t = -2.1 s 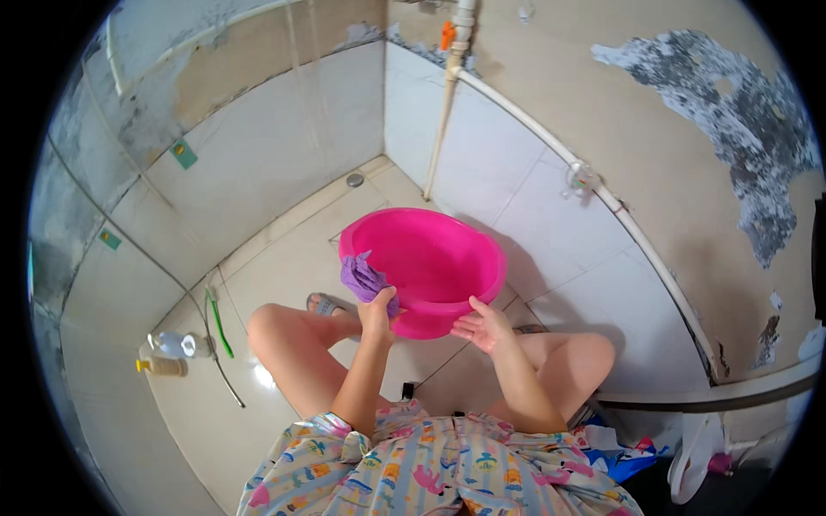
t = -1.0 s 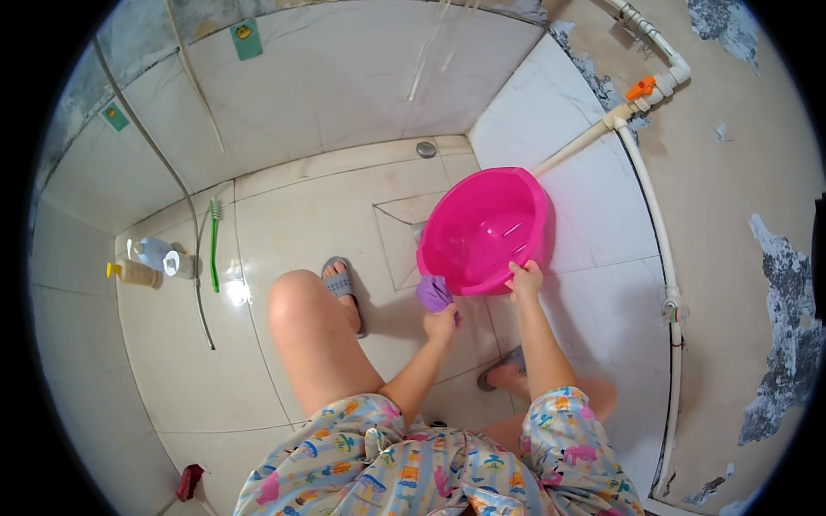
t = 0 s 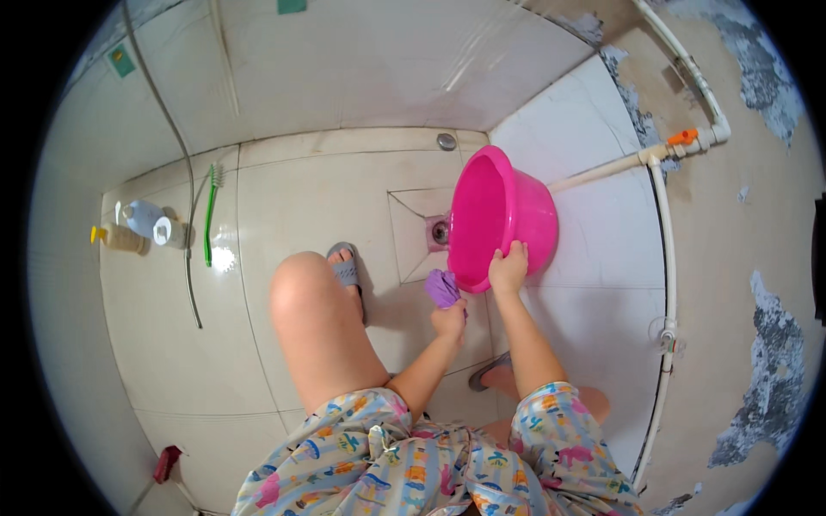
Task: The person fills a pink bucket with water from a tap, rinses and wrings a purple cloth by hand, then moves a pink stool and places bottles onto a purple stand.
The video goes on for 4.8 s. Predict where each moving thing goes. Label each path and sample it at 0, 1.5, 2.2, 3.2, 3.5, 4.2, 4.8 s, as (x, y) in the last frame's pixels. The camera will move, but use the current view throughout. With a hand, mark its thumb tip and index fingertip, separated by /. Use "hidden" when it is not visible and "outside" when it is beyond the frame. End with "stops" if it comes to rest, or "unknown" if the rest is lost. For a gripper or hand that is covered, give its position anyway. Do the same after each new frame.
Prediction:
pink plastic basin: (501, 221) (544, 266) (454, 232) (492, 330) (492, 330) (476, 312) (562, 390)
purple cloth: (443, 289) (442, 323) (405, 304) (443, 359) (493, 415) (442, 341) (626, 424)
left hand: (463, 298)/(459, 301) (453, 315)/(447, 315) (426, 293)/(421, 296) (440, 355)/(440, 354) (463, 391)/(465, 393) (437, 331)/(429, 320) (558, 353)/(550, 346)
right hand: (499, 248)/(511, 243) (540, 306)/(549, 308) (467, 286)/(467, 280) (450, 365)/(441, 364) (497, 363)/(479, 343) (670, 343)/(678, 339) (669, 333)/(671, 335)

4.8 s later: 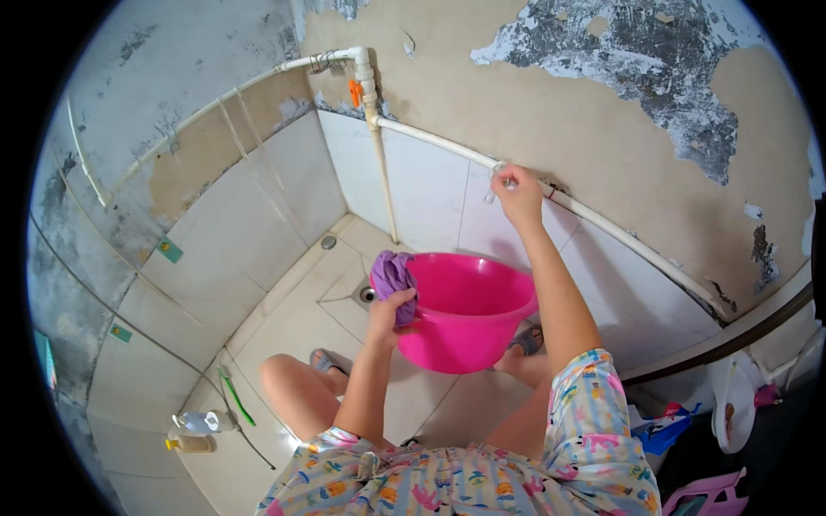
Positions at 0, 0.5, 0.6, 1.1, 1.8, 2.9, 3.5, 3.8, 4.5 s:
pink plastic basin: (458, 307) (442, 275) (440, 279) (466, 286) (476, 280) (441, 303) (439, 296) (448, 299) (457, 295)
purple cloth: (394, 280) (314, 290) (316, 291) (357, 281) (417, 316) stops
left hand: (409, 288)/(413, 290) (357, 256)/(365, 253) (357, 255)/(365, 253) (378, 237)/(387, 241) (412, 222)/(398, 225) (374, 331)/(382, 326) (366, 318)/(375, 314) (368, 314)/(376, 310) (382, 314)/(387, 305)
right hand: (495, 177)/(503, 174) (517, 221)/(525, 226) (517, 242)/(517, 247) (549, 274)/(544, 271) (551, 296)/(549, 287) (532, 271)/(538, 267) (511, 176)/(501, 173) stops

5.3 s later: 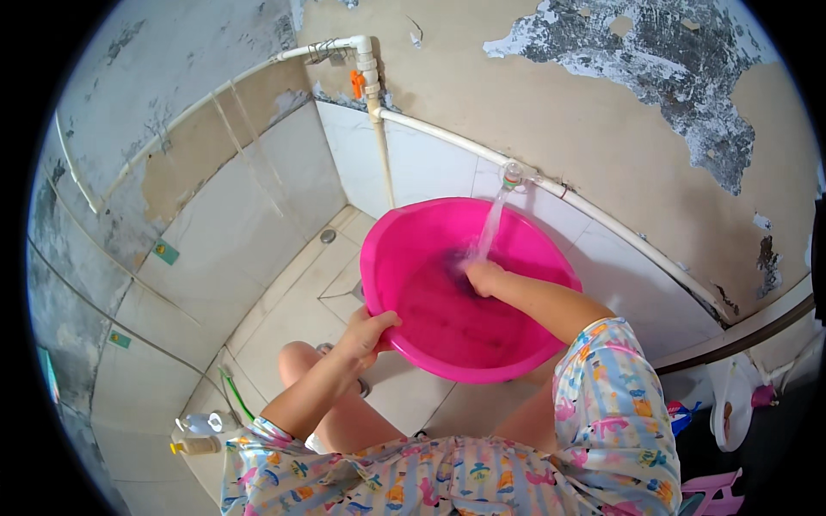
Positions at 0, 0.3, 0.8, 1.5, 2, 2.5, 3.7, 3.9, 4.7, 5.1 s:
pink plastic basin: (465, 289) (473, 290) (468, 296) (464, 301) (454, 314) (432, 338) (430, 347) stops
purple cloth: (462, 273) (476, 297) (439, 341) stops
left hand: (399, 315)/(401, 302) (405, 313)/(405, 296) (400, 323)/(401, 309) (397, 329)/(401, 319) (405, 341)/(407, 335) (403, 363)/(397, 354) (432, 294)/(413, 260) (504, 291)/(487, 239) (641, 463)/(648, 445) (642, 503)/(635, 501)
right hand: (470, 281)/(460, 265) (484, 265)/(483, 255) (492, 256)/(491, 257) (513, 179)/(534, 167) (535, 250)/(555, 243) (474, 359)/(476, 354) (508, 231)/(515, 210) (600, 294)/(602, 282) outside outside

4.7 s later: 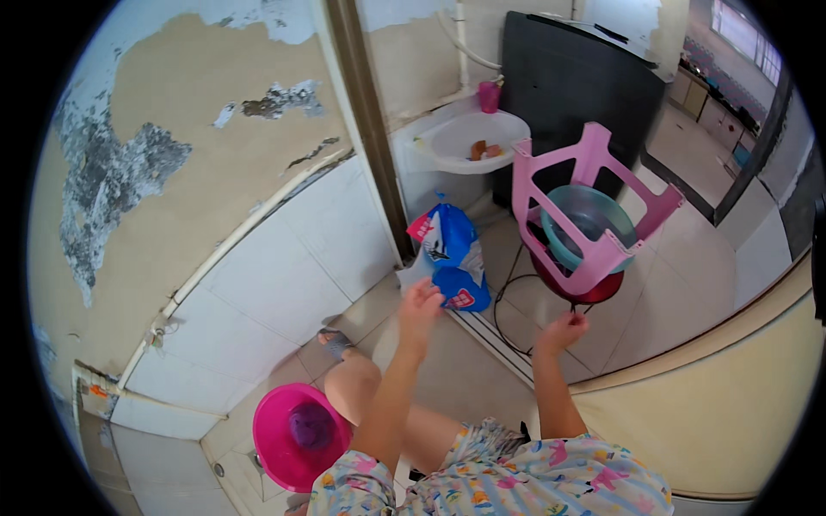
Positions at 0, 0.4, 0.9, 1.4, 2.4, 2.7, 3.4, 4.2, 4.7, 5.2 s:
red round metal-legged stool: (577, 283) (577, 283) (583, 284) (561, 327) (433, 411) (302, 465) hidden outside outside outside
pink plastic stool with purple seat: (587, 213) (587, 213) (585, 214) (571, 241) (407, 266) (259, 276) hidden outside outside (160, 508)
translucent teal basin: (587, 227) (587, 227) (581, 229) (563, 263) (417, 292) (288, 298) (130, 491) outside outside (169, 506)
left hand: (438, 294)/(428, 277) (531, 276)/(532, 280) (538, 264)/(544, 266) (504, 287)/(510, 292) (348, 367)/(364, 359) (250, 395)/(263, 373) outside outside outside outside
right hand: (567, 309)/(574, 308) (601, 306)/(594, 301) (603, 306)/(596, 301) (585, 320)/(585, 308) (487, 352)/(481, 323) (389, 342)/(377, 310) (185, 468)/(170, 453) outside (201, 489)/(199, 485) (204, 490)/(201, 483)

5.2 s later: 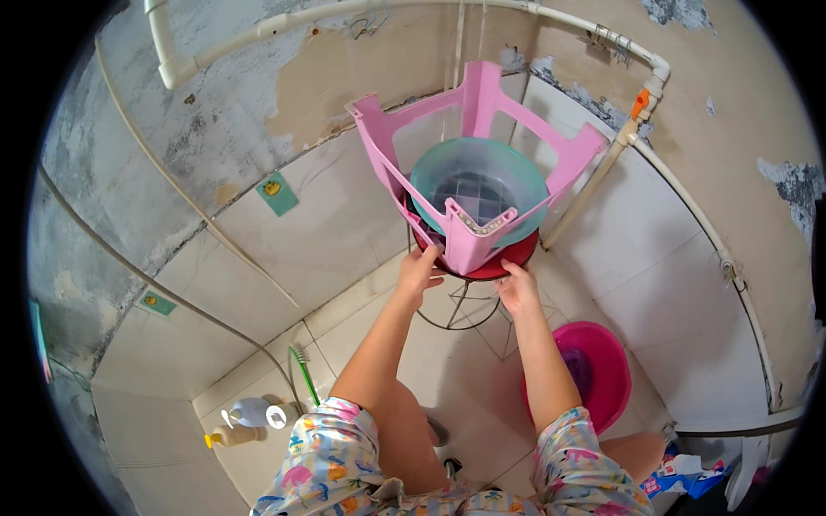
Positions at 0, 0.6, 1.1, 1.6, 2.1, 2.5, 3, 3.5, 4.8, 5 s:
red round metal-legged stool: (480, 261) (512, 236) (516, 204) stops
pink plastic stool with purple seat: (474, 174) (513, 154) (519, 153) (528, 181) (452, 238) (413, 287) (409, 313) (420, 304) (348, 319) (349, 330)
translucent teal basin: (478, 192) (523, 171) (527, 170) (523, 204) (451, 275) (408, 318) (403, 350) (417, 322) (495, 371) (470, 386)
pink scrub brush with black bristles: (431, 232) (464, 189) (468, 190) (456, 213) (360, 282) (326, 317) (328, 300) (335, 294) hidden hidden
left hand: (437, 244)/(440, 249) (492, 241)/(468, 231) (481, 249)/(460, 227) (447, 236)/(435, 235) (380, 267)/(401, 266) (341, 307)/(353, 304) (334, 319)/(333, 312) (344, 315)/(342, 304) (307, 296)/(276, 285) (300, 303)/(273, 293)
right hand: (506, 257)/(509, 247) (553, 228)/(556, 216) (524, 236)/(564, 206) (509, 276)/(541, 253) (431, 375)/(468, 337) (431, 392)/(440, 371) (431, 420)/(437, 399) (456, 411)/(458, 402) (510, 380)/(519, 382) (487, 402)/(494, 404)

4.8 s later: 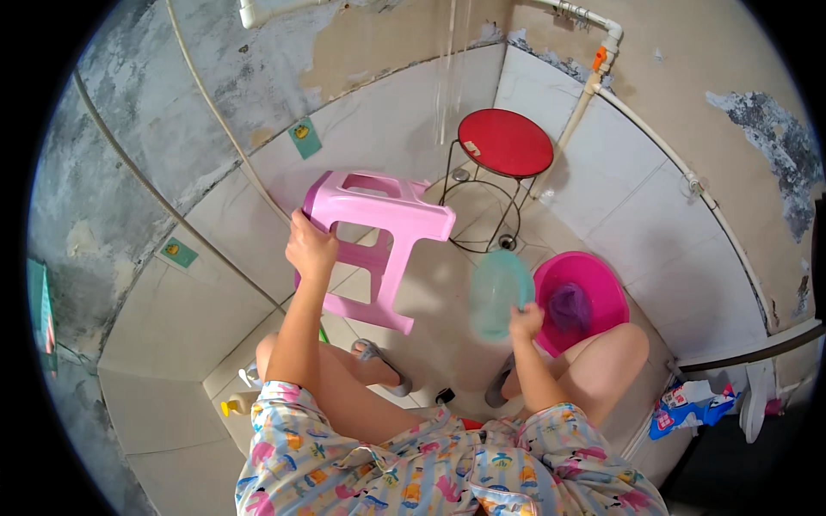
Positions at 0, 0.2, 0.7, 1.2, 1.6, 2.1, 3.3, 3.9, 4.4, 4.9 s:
pink plastic stool with purple seat: (368, 245) (368, 258) (388, 264) (368, 248) (373, 242) (399, 238) stops
translucent teal basin: (501, 295) (478, 320) (484, 334) stops
pink scrub brush with black bristles: hidden hidden hidden hidden hidden (428, 275) (426, 305) (390, 378) (350, 399) (294, 377)
left hand: (333, 222)/(305, 212) (325, 231)/(300, 224) (345, 232)/(321, 227) (376, 232)/(353, 206) (406, 283)/(391, 266) (420, 277)/(408, 258) (408, 330)/(395, 313) (272, 351)/(265, 336) (231, 358)/(231, 360) (234, 372)/(226, 368)
right hand: (515, 306)/(524, 306) (495, 336)/(502, 339) (418, 276)/(412, 273) (397, 191)/(369, 200) (436, 232)/(406, 231) (439, 264)/(422, 269) (414, 301)/(421, 293) (372, 381)/(377, 362) (336, 405)/(337, 394) (295, 383)/(294, 369)

